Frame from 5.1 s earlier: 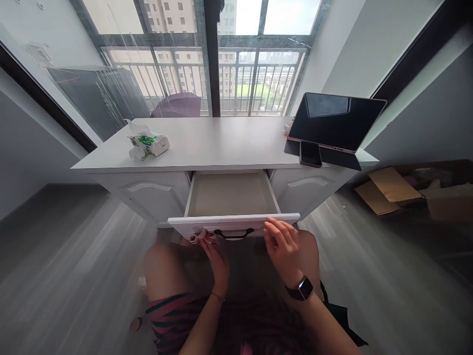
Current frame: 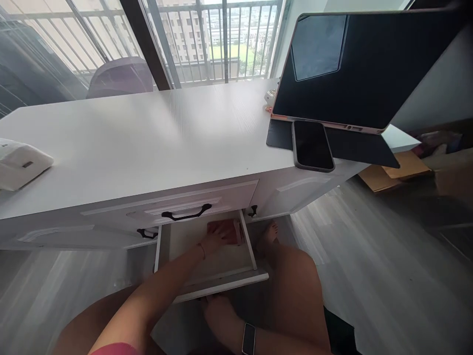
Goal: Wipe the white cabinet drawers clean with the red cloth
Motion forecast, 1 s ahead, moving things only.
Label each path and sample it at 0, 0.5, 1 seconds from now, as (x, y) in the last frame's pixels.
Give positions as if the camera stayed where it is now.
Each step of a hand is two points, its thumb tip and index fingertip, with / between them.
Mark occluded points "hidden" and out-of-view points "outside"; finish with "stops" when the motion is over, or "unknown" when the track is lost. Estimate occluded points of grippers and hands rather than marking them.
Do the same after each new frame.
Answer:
red cloth: (226, 232) (216, 229) (206, 225)
left hand: (223, 244)/(234, 240) (223, 209)/(222, 202) (204, 236)/(215, 230)
right hand: (212, 311)/(205, 305) (210, 305)/(202, 298) (209, 299)/(201, 294)

